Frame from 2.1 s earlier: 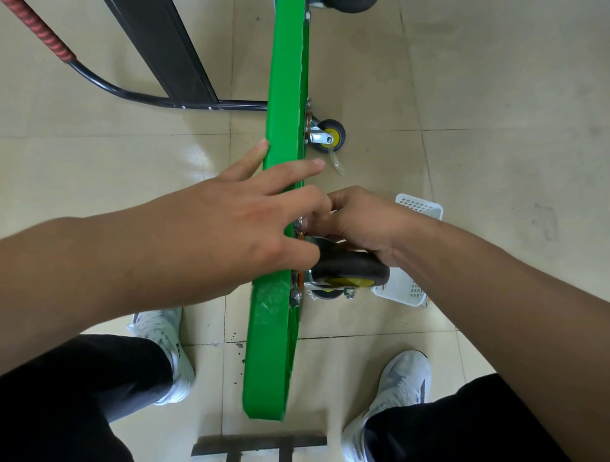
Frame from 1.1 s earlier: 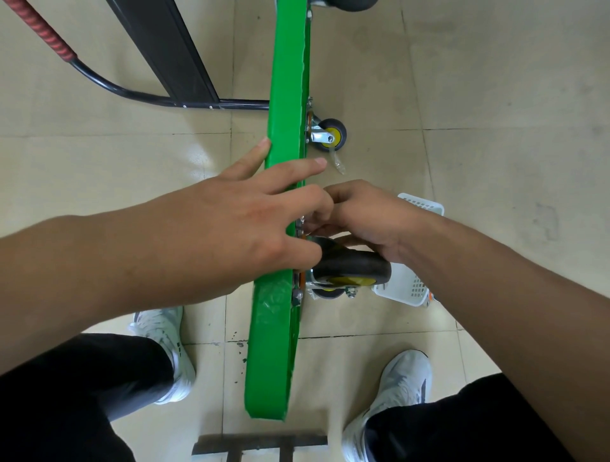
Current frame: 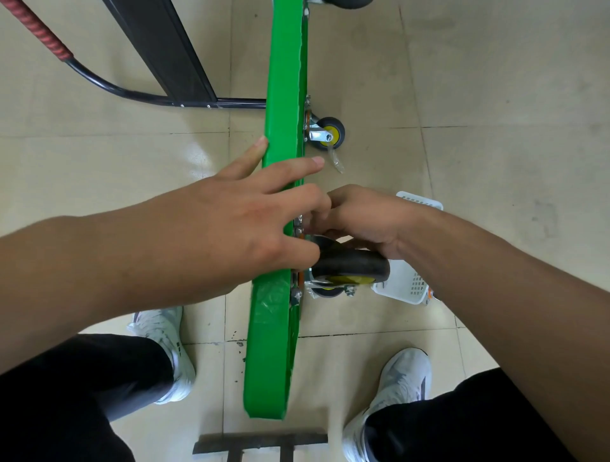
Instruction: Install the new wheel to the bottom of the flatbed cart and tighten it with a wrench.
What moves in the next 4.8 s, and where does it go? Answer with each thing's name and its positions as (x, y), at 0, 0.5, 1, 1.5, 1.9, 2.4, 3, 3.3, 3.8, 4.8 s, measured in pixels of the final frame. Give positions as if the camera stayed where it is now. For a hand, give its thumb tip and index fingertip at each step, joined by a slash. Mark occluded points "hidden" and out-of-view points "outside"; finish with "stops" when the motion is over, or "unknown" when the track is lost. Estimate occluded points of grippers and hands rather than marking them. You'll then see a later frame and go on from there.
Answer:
right hand: (302, 230)/(302, 231) (295, 228)/(303, 240) (304, 231)/(307, 242) (296, 231)/(306, 238) (291, 231)/(302, 237) (298, 228)/(301, 242) (301, 229)/(306, 235) (294, 232)/(308, 238) stops

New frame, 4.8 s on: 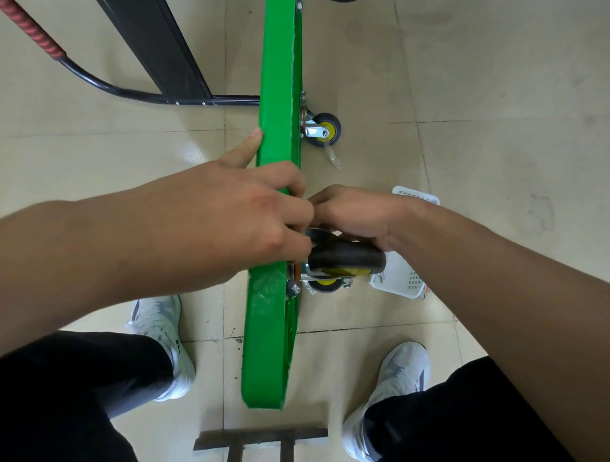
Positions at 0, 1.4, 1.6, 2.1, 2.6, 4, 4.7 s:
left hand: (256, 251)/(282, 260) (246, 263)/(286, 262) (245, 261)/(287, 262) (245, 263)/(287, 262) stops
right hand: (297, 228)/(302, 235) (297, 293)/(291, 287) (295, 289)/(290, 288) (292, 284)/(285, 292) (292, 285)/(288, 295) (291, 290)/(293, 280) (300, 281)/(302, 281)

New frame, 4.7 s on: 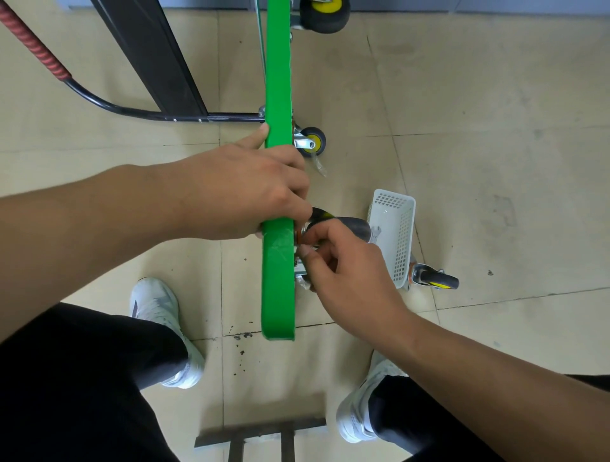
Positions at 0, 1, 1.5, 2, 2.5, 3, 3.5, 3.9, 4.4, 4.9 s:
silver open-end wrench: (374, 238) (374, 238) (374, 238) (373, 230) (381, 233) (403, 206) hidden hidden hidden hidden
green flatbed cart: (278, 137) (285, 137) (287, 145) (293, 145) (291, 143) (280, 125) (280, 118) stops
left hand: (258, 235)/(290, 227) (259, 234)/(294, 228) (269, 221)/(287, 226) (284, 216)/(293, 224) (266, 223)/(291, 229) (262, 230)/(297, 227) (268, 231)/(307, 224) (270, 233)/(306, 221) (268, 232)/(303, 224) (268, 231)/(298, 217)
right hand: (302, 245)/(304, 244) (382, 243)/(388, 228) (372, 245)/(382, 237) (373, 242)/(379, 241) (376, 234)/(378, 238) (404, 203)/(401, 203) (521, 183)/(510, 175) (439, 198)/(436, 188) (384, 197)/(379, 177) (342, 264)/(344, 238)

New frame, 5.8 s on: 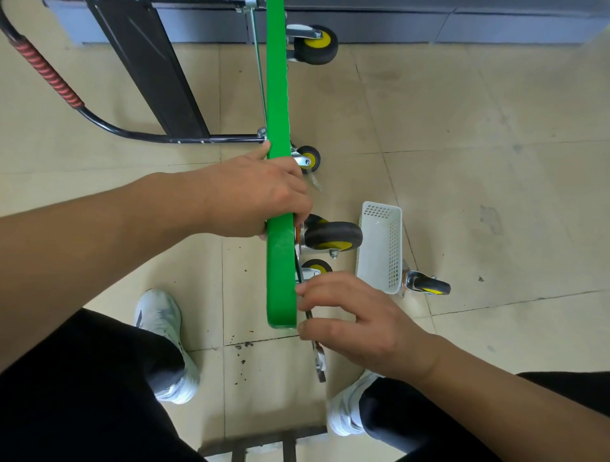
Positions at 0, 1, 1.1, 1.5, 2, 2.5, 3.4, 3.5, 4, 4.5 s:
silver open-end wrench: (308, 312) (326, 211) (322, 199) (334, 198) (328, 306) (314, 313) (302, 323) (303, 322) (302, 316) (312, 293)
left hand: (269, 236)/(293, 227) (269, 231)/(297, 213) (268, 230)/(298, 206) (267, 234)/(295, 213) (268, 236)/(295, 219) stops
right hand: (313, 306)/(305, 307) (319, 215)/(326, 196) (319, 197)/(322, 183) (329, 198)/(335, 179) (331, 313)/(328, 302) (319, 325)/(314, 320) (305, 330)/(304, 335) (306, 329)/(306, 334) (306, 321)/(305, 330) (313, 286)/(306, 281)

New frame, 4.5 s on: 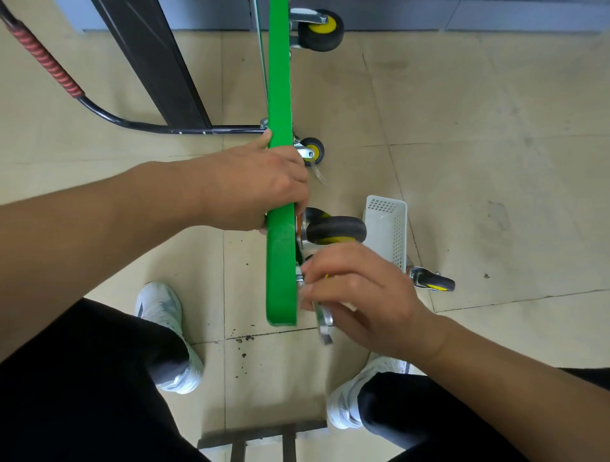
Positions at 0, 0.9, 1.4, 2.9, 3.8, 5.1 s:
silver open-end wrench: (313, 291) (343, 211) (322, 307) (302, 320) (318, 323) (312, 284)
right hand: (314, 283)/(306, 278) (332, 218)/(344, 198) (329, 314)/(322, 306) (303, 318)/(302, 322) (322, 325)/(318, 321) (312, 272)/(303, 265)

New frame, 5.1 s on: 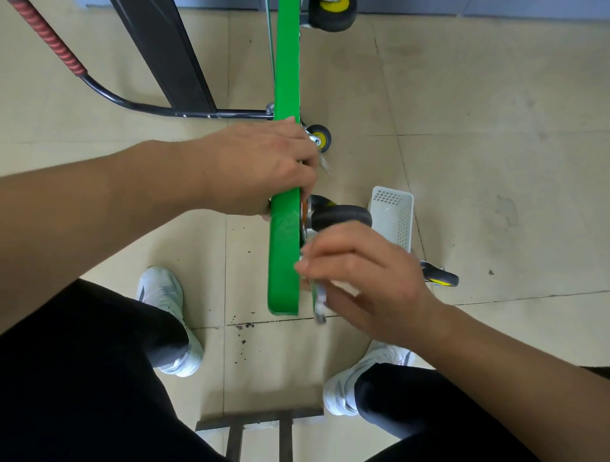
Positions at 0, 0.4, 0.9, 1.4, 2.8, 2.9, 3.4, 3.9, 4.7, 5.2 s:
silver open-end wrench: (315, 273) (320, 167) (357, 175) (329, 295) (313, 165) (314, 165) (345, 228) (320, 270) (319, 167) (342, 192)
black and yellow caster wheel: (339, 216) (333, 219) (339, 220) (340, 219) (330, 219) (330, 219) (327, 211) (336, 213) (330, 219) (329, 220)
left hand: (276, 215)/(302, 197) (271, 212)/(299, 182) (274, 216)/(302, 192) (276, 220)/(304, 197) (279, 216)/(305, 178) (277, 215)/(306, 180) (276, 218)/(301, 194) (275, 220)/(302, 195) (271, 216)/(301, 181) (275, 218)/(301, 191)
right hand: (315, 261)/(306, 254) (313, 168)/(316, 148) (349, 185)/(359, 162) (332, 290)/(325, 283) (307, 164)/(310, 153) (307, 165)/(310, 153) (336, 230)/(343, 208) (317, 266)/(317, 255) (313, 168)/(317, 155) (330, 202)/(338, 181)

